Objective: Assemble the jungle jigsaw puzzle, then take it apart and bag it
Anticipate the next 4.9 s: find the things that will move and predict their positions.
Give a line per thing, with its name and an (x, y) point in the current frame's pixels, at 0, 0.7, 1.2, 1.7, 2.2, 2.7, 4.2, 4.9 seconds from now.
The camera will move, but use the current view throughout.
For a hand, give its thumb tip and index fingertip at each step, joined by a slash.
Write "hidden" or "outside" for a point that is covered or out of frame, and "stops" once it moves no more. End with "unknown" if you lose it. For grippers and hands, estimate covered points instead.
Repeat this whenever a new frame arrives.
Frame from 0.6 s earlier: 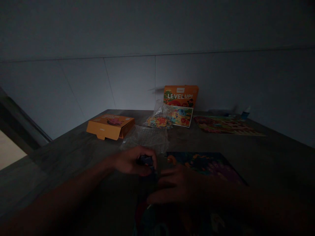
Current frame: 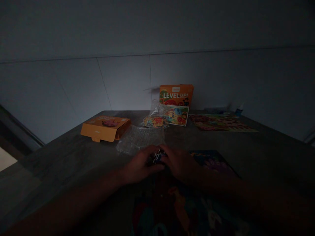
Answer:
jungle jigsaw puzzle: (197, 205) (197, 205) (197, 205) (197, 205) (197, 205) (197, 205) (162, 198) (161, 199)
stack of puzzle pieces: (157, 157) (156, 156) (151, 147) (152, 145) (153, 147) (158, 152) (152, 150) (152, 150)
left hand: (163, 167)/(164, 157) (155, 161)/(158, 155) (152, 151)/(152, 144) (151, 150)/(154, 144) (153, 152)/(155, 145) (159, 158)/(162, 151) (155, 155)/(158, 151) (147, 156)/(157, 149)
right hand: (162, 158)/(158, 149) (172, 172)/(173, 154) (163, 161)/(168, 152) (161, 159)/(168, 152) (163, 163)/(166, 155) (164, 158)/(162, 152) (158, 229)/(145, 199) (160, 167)/(160, 160)

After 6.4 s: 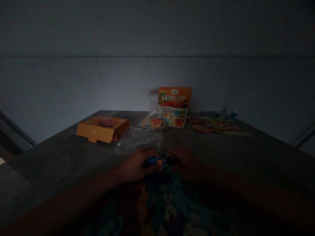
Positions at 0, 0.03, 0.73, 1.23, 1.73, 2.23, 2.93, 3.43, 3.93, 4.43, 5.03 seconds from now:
stack of puzzle pieces: (153, 161) (153, 161) (157, 160) (157, 160) (156, 152) (154, 153) (165, 172) (160, 163) (165, 159) stops
dark blue puzzle pieces: hidden hidden (173, 158) (175, 157) (175, 155) (173, 155) (178, 147) (174, 154) (177, 158) hidden hidden
left hand: (158, 167)/(159, 163) (158, 167)/(159, 163) (156, 165)/(166, 159) (153, 165)/(163, 162) (157, 156)/(161, 149) (153, 157)/(159, 152) (162, 189)/(175, 186) (159, 167)/(168, 164) (163, 164)/(172, 162) (155, 166)/(170, 154) (162, 164)/(169, 162)
right hand: (172, 167)/(166, 158) (173, 167)/(168, 159) (170, 171)/(169, 149) (170, 164)/(174, 152) (174, 155)/(175, 151) (176, 154)/(175, 152) (184, 147)/(184, 147) (177, 155)/(176, 154) (179, 163)/(172, 159) (180, 156)/(174, 155) (168, 165)/(172, 158)

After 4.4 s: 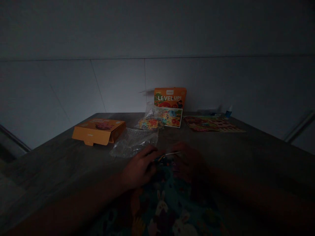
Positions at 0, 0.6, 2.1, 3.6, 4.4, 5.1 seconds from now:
left hand: (153, 166)/(167, 154) (159, 164)/(166, 162) (163, 170)/(163, 165) (161, 165)/(163, 166) (160, 170)/(165, 167) (163, 167)/(166, 165)
right hand: (176, 156)/(171, 155) (165, 165)/(169, 158) (169, 167)/(171, 164) (171, 178)/(168, 175) (167, 168)/(176, 167) (190, 173)/(189, 157)

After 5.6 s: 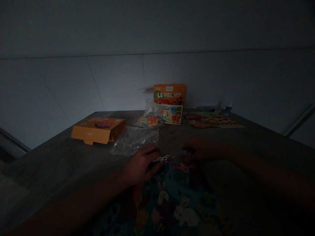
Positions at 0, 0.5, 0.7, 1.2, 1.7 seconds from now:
purple and blue puzzle piece: (188, 152) (189, 152) (188, 153) (173, 155) hidden
left hand: (163, 163)/(166, 161) (163, 163)/(166, 160) (162, 164)/(168, 158) (160, 166)/(169, 155) (160, 168)/(167, 144)
right hand: (188, 161)/(188, 156) (192, 158)/(189, 157) (191, 160)/(188, 157) (170, 163)/(171, 157) (167, 168)/(160, 155)

